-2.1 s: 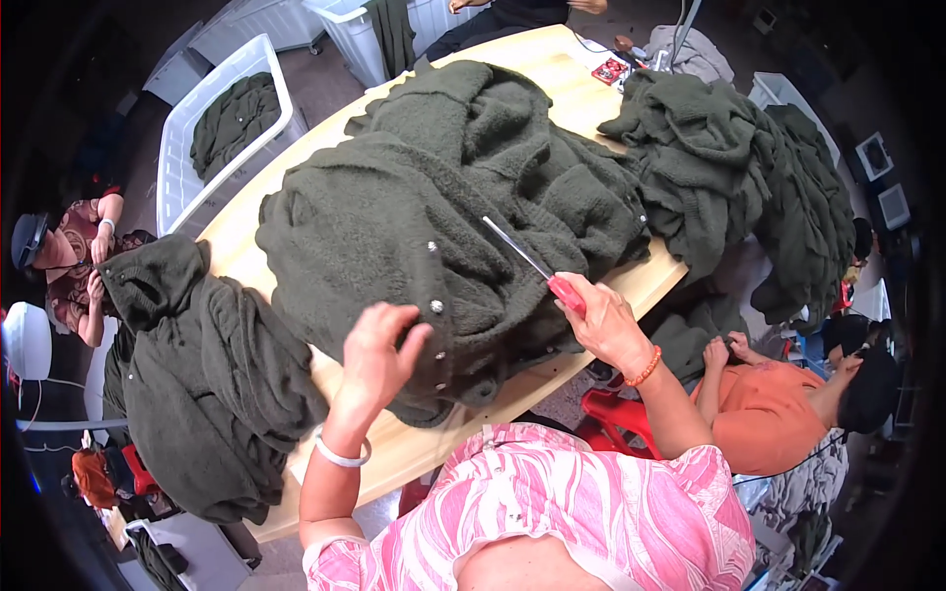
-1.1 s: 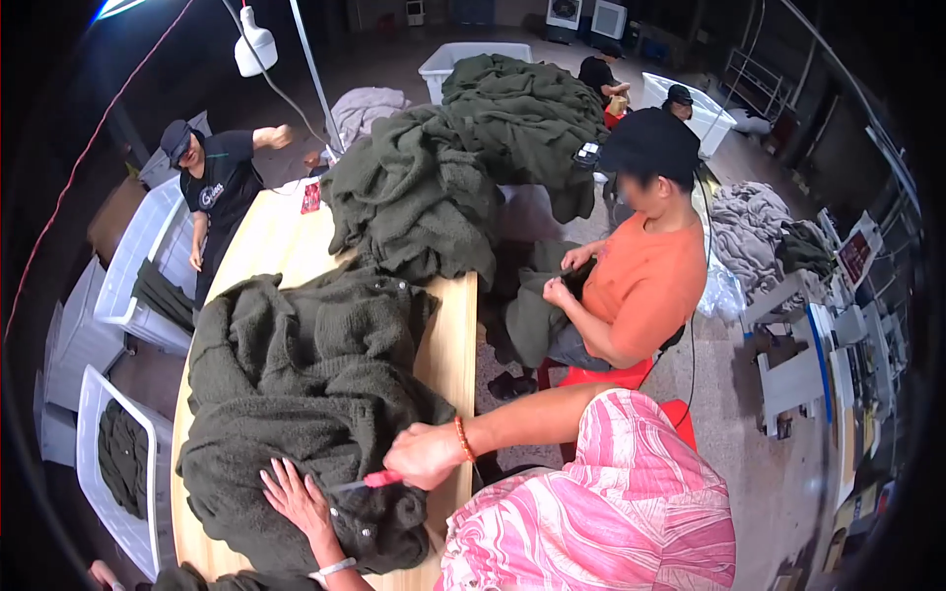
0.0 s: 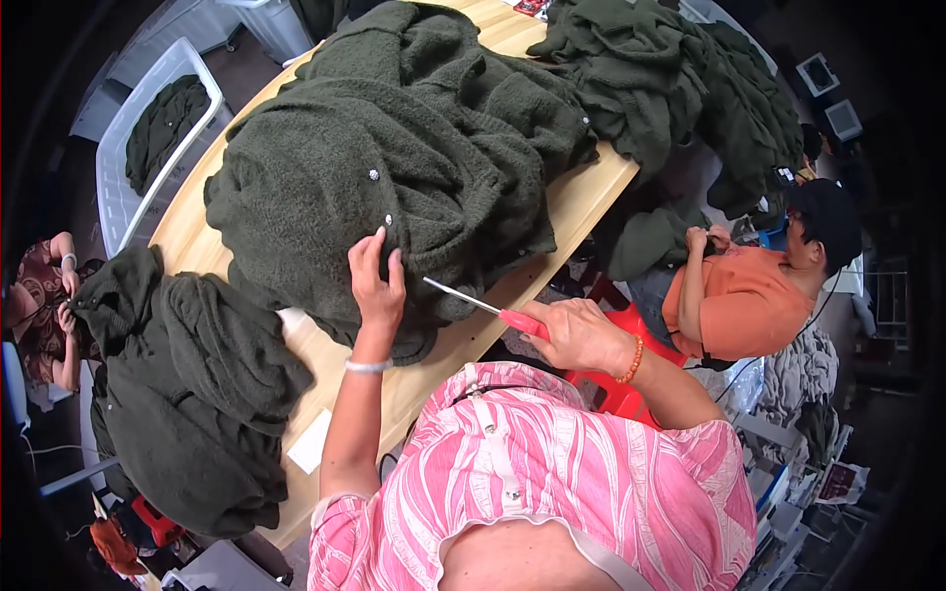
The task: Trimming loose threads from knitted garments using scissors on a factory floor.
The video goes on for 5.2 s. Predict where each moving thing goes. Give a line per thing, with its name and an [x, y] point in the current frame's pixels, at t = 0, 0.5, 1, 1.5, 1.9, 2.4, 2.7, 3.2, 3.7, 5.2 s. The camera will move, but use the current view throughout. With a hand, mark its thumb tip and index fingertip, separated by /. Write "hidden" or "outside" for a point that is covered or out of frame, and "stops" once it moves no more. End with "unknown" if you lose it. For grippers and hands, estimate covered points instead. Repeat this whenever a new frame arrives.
red-handled metal tool: [495, 312] [473, 333] [545, 248] [530, 269] [474, 282] [485, 277] [499, 253] [483, 267] [449, 249] [506, 224]
dark green knitted cardigan: [333, 214] [330, 208] [375, 186] [373, 196] [346, 199] [337, 208] [331, 222] [327, 233] [310, 224] [329, 234]
left hand: [401, 259]/[381, 233] [361, 274]/[362, 263] [460, 256]/[444, 213] [400, 215]/[395, 208] [382, 254]/[376, 255] [384, 278]/[378, 278] [396, 300]/[388, 296] [361, 301]/[346, 304] [351, 223]/[310, 231] [348, 342]/[314, 340]
right hand: [531, 337]/[532, 322] [523, 355]/[517, 339] [565, 282]/[566, 266] [567, 293]/[557, 275] [528, 284]/[518, 271] [540, 275]/[531, 269] [537, 273]/[527, 259] [528, 272]/[512, 260] [499, 259]/[481, 243] [542, 249]/[532, 232]

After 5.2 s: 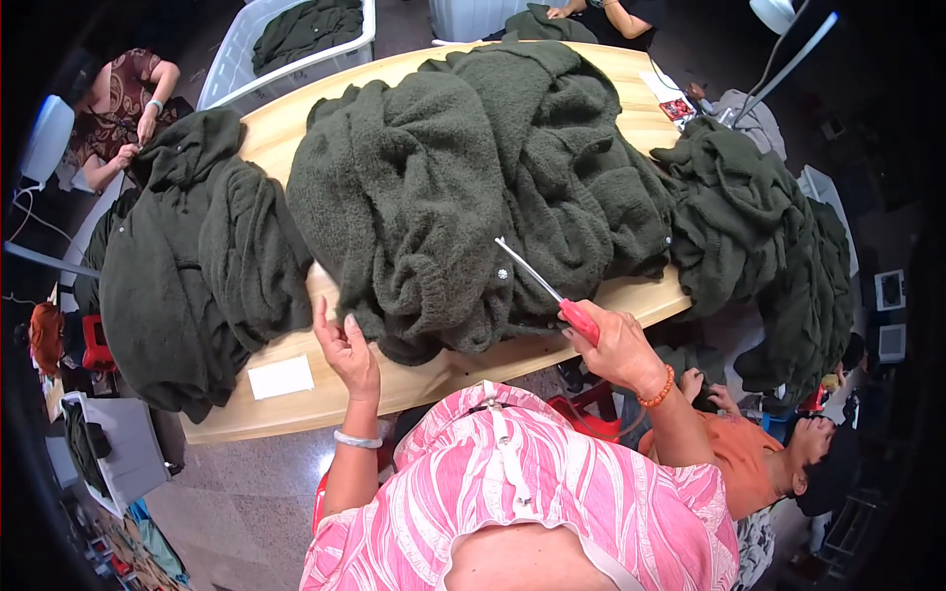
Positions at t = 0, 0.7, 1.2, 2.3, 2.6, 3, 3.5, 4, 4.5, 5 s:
red-handled metal tool: [554, 294] [554, 289] [501, 263] [544, 250] [530, 304] [533, 248] [539, 262] [510, 250] [526, 289] [528, 283]
dark green knitted cardigan: [399, 214] [220, 216] [109, 379] [214, 265] stops
dark green knitted cardigan: hidden [417, 205] [417, 205] [417, 205] [396, 206] [417, 204] [412, 203] [407, 209] [410, 206] [415, 205]
left hand: [361, 314]/[333, 295] [144, 304]/[130, 290] [70, 303]/[51, 290] [398, 230]/[401, 188] [483, 250]/[488, 208] [484, 257]/[491, 220] [449, 172]/[442, 156] [446, 183]/[444, 183] [465, 244]/[467, 200] [457, 232]/[457, 197]
right hand: [572, 332]/[571, 313] [574, 329]/[571, 310] [517, 298]/[521, 281] [540, 284]/[555, 273] [549, 338]/[564, 328] [551, 292]/[565, 288] [552, 300]/[559, 282] [535, 286]/[548, 284] [548, 325]/[558, 317] [547, 322]/[556, 311]

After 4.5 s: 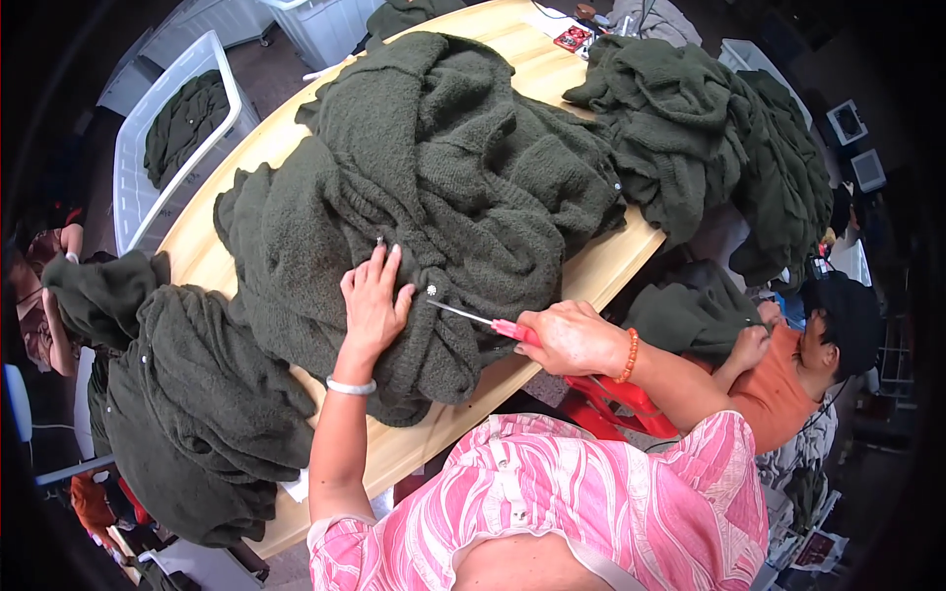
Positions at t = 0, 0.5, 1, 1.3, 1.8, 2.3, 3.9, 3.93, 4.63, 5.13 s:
red-handled metal tool: [486, 321] [486, 314] [476, 320] [504, 283] [499, 279] [497, 296] [493, 314] [491, 316] [511, 304] [533, 294]
dark green knitted cardigan: [340, 281] [342, 280] [348, 275] [341, 282] [335, 288] [328, 286] [330, 248] [330, 248] [330, 248] [290, 325]
left hand: [412, 290]/[394, 247] [398, 283]/[381, 249] [400, 257]/[386, 240] [385, 302]/[382, 284] [355, 363]/[348, 336] [309, 414]/[319, 401] [322, 351]/[317, 331] [315, 345]/[311, 325] [447, 352]/[416, 325] [250, 384]/[239, 374]
right hand: [522, 350]/[531, 335] [520, 346]/[527, 329] [512, 343]/[519, 327] [527, 318]/[537, 305] [516, 318]/[525, 301] [512, 330]/[518, 308] [515, 348]/[526, 336] [515, 347]/[526, 335] [529, 334]/[532, 315] [548, 324]/[550, 307]

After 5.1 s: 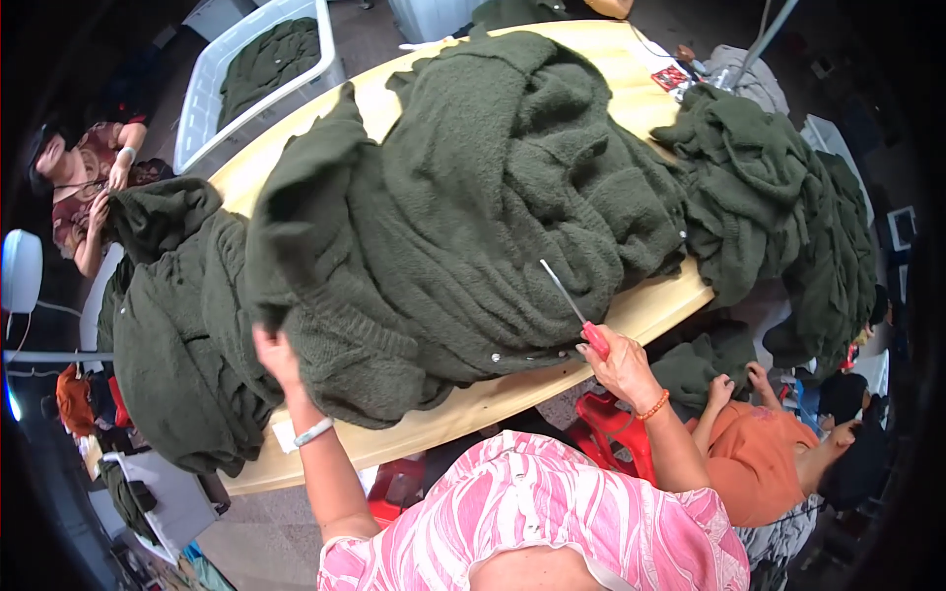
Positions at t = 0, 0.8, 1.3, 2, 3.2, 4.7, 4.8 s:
red-handled metal tool: [579, 316] [552, 295] [541, 331] [530, 387] [472, 355] [414, 342] [412, 339]
dark green knitted cardigan: [333, 281] [358, 260] [381, 259] [379, 272] [376, 264] [358, 268] [363, 270]
left hand: [276, 326]/[268, 314] [430, 293]/[432, 275] [435, 293]/[427, 276] [451, 339]/[445, 322] [388, 303]/[393, 304] [336, 305]/[354, 302] [338, 305]/[357, 302]
right hand: [585, 349]/[592, 333] [563, 334]/[567, 315] [559, 361]/[565, 343] [555, 417]/[555, 399] [507, 385]/[509, 366] [448, 372]/[458, 353] [445, 370]/[454, 352]

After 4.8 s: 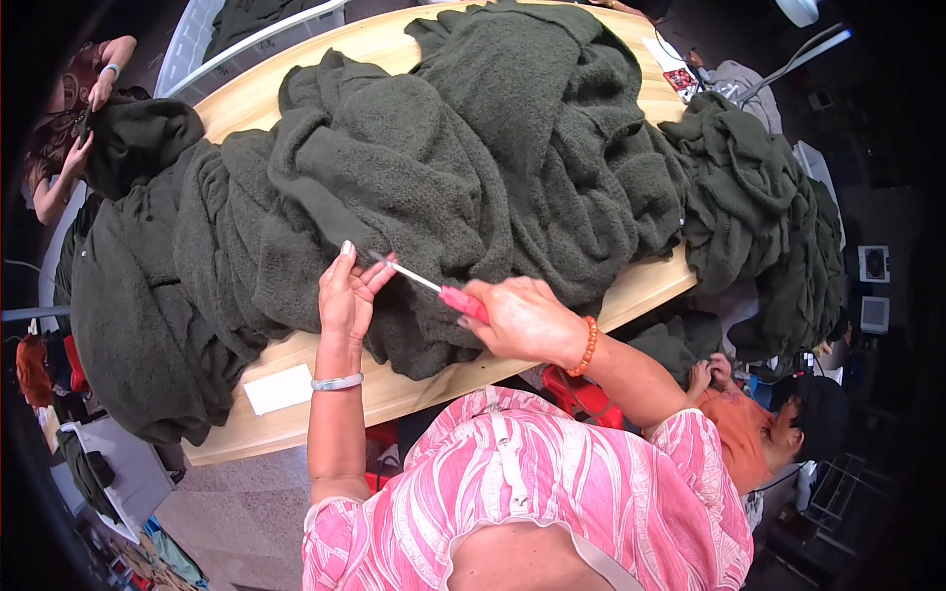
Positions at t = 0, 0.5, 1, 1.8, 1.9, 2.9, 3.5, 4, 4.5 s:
red-handled metal tool: [435, 287] [510, 323] [508, 352] [506, 313] [507, 312] [473, 261] [496, 235] [580, 272] [544, 365]
dark green knitted cardigan: [381, 207] [391, 210] [387, 221] [363, 211] [338, 220] [143, 477] [198, 292] [239, 287] [239, 287]
left hand: [344, 245]/[363, 244] [422, 293]/[422, 301] [380, 321]/[378, 307] [385, 304]/[352, 285] [367, 300]/[343, 282] unknown
right hand: [471, 322]/[479, 304] [543, 353]/[544, 334] [541, 377]/[538, 356] [535, 353]/[539, 338] [534, 353]/[538, 338] [497, 294]/[497, 276] [506, 271]/[510, 257] [582, 308]/[590, 294] [565, 396]/[570, 392]

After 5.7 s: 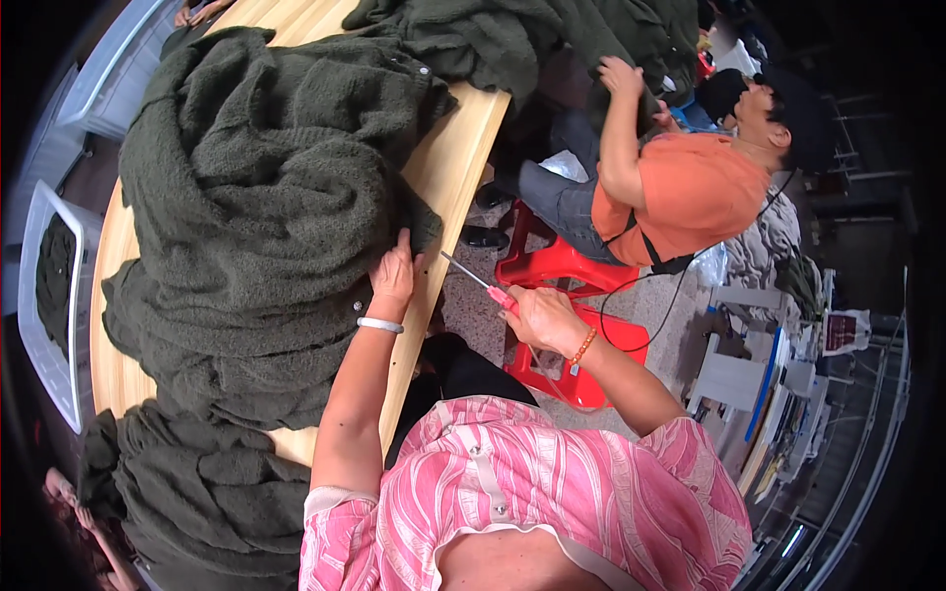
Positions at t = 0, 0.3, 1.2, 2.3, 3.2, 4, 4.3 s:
red-handled metal tool: [483, 285] [489, 288] [493, 273] [476, 264] [449, 320] [438, 252] [441, 221]
dark green knitted cardigan: [259, 325] [251, 317] [256, 299] [253, 309] [247, 329] [251, 332] [230, 305]
left hand: [421, 260]/[407, 246] [426, 253]/[420, 233] [443, 255]/[427, 264] [417, 235]/[423, 239] [389, 323]/[383, 288] [342, 424]/[329, 406] [285, 183]/[298, 128]
right hand: [508, 314]/[518, 303] [513, 316]/[522, 306] [521, 299]/[527, 292] [503, 293]/[511, 291] [478, 346]/[484, 333] [464, 282]/[465, 263] [466, 252]/[466, 233]

